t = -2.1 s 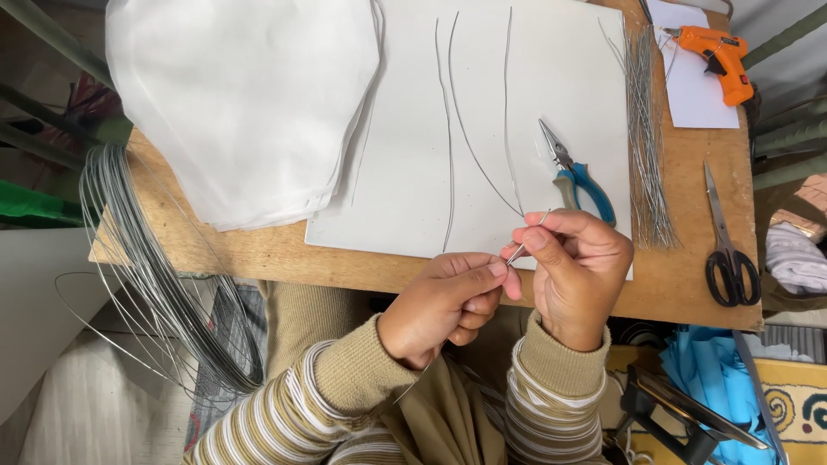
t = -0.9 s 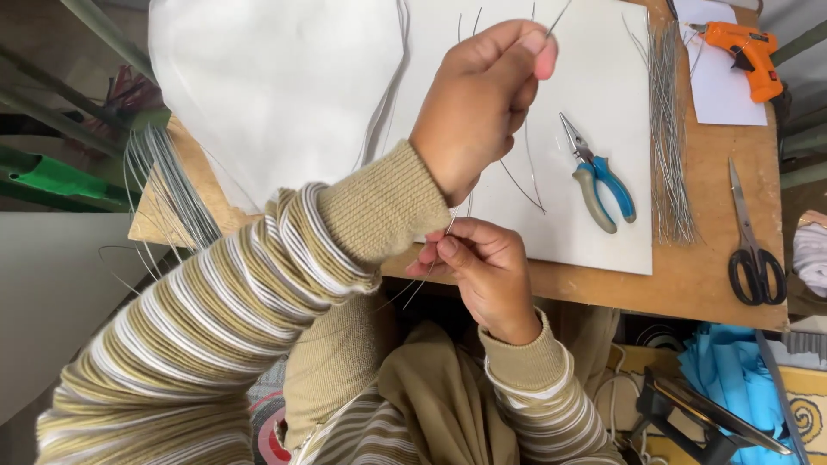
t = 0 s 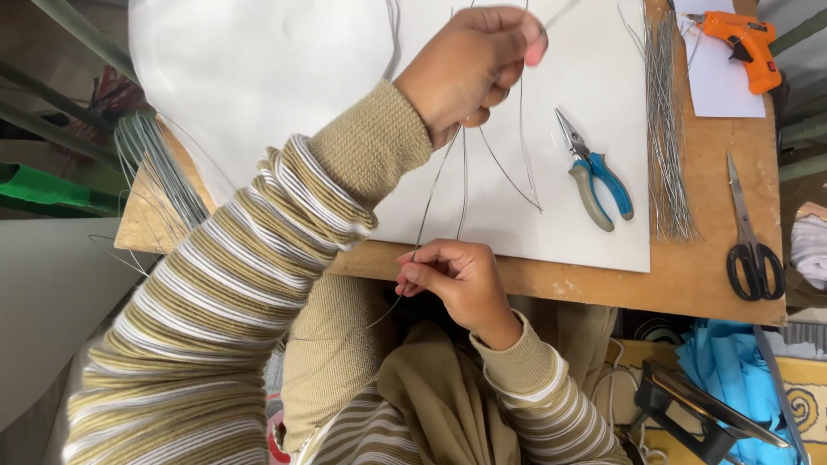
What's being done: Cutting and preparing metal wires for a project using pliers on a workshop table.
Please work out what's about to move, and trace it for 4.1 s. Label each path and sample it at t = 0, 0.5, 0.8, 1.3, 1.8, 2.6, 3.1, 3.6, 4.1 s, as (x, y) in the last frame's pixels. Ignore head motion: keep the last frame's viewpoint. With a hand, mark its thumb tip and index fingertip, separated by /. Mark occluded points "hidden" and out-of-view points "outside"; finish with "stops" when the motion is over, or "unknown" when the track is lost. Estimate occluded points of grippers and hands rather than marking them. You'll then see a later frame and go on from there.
blue and grey needle-nose pliers: (589, 165) (589, 165) (589, 165) (583, 164) (554, 212) (470, 248) (470, 233) (468, 236) (464, 239)
thin metal wire lengths: (481, 103) (463, 145) (454, 140) (611, 154) (479, 103) (497, 116) (517, 99) (524, 98) (528, 110)
left hand: (530, 36)/(529, 63) (456, 150)/(475, 134) (443, 214)/(447, 208) (507, 224)/(509, 245) (481, 116)/(482, 122) (489, 143)/(489, 150) (501, 151)/(498, 161) (510, 155)/(505, 148) (514, 160)/(519, 161)
right hand: (405, 269)/(406, 270) (422, 262)/(420, 261) (415, 267)/(410, 265) (580, 197)/(600, 193) (583, 228)/(557, 232) (506, 278)/(477, 260) (508, 257)/(478, 240) (506, 261)/(483, 255) (504, 265)/(536, 270)

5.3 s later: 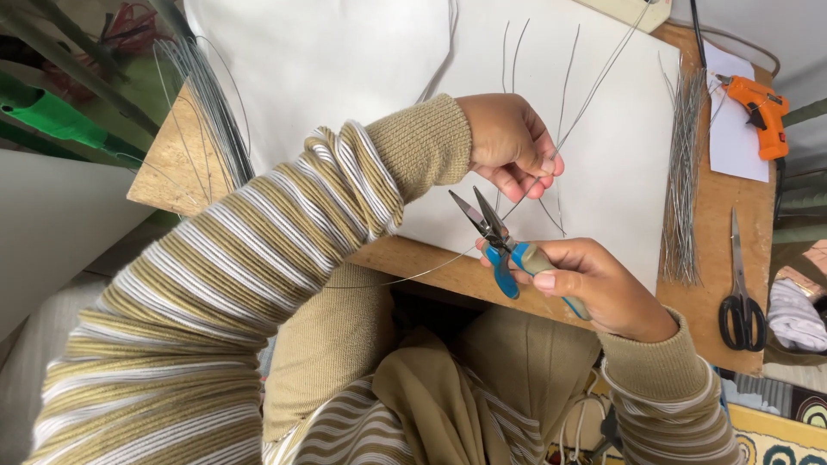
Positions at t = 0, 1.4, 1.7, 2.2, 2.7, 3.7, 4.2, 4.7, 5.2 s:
blue and grey needle-nose pliers: (505, 248) (502, 242) (501, 242) (499, 241) (504, 236) (507, 237) (520, 229) (523, 262) (584, 264)
thin metal wire lengths: (572, 127) (565, 123) (567, 122) (568, 123) (564, 114) (556, 111) (522, 115) (479, 170) (437, 226)
left hand: (552, 174)/(551, 174) (548, 166)/(546, 170) (547, 168)/(546, 169) (547, 166)/(547, 169) (548, 157)/(548, 159) (540, 154)/(539, 153) (512, 127)/(534, 123) (430, 229)/(441, 243) (418, 316)/(415, 320)
right hand: (523, 278)/(541, 291) (515, 275)/(512, 284) (512, 272)/(506, 281) (510, 271)/(505, 279) (502, 267)/(492, 244) (503, 260)/(506, 261) (512, 257)/(503, 248) (512, 287)/(501, 283) (580, 285)/(558, 279)

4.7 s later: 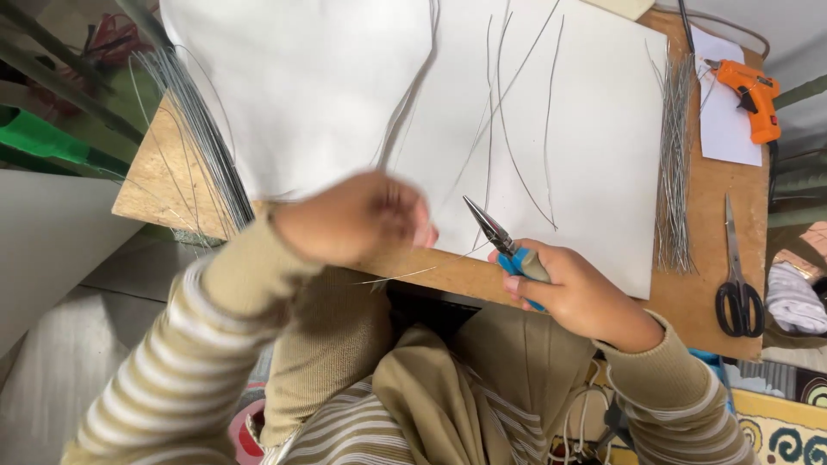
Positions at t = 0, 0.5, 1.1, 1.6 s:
blue and grey needle-nose pliers: (512, 256) (572, 255) (607, 189) (614, 197)
thin metal wire lengths: (464, 165) (423, 223) (475, 208) (485, 213)
left hand: (417, 226)/(429, 240) (408, 315)/(405, 319) (435, 285)/(441, 288) (433, 288)/(438, 295)
right hand: (503, 282)/(493, 278) (571, 277)/(549, 271) (596, 204)/(623, 175) (477, 231)/(465, 235)

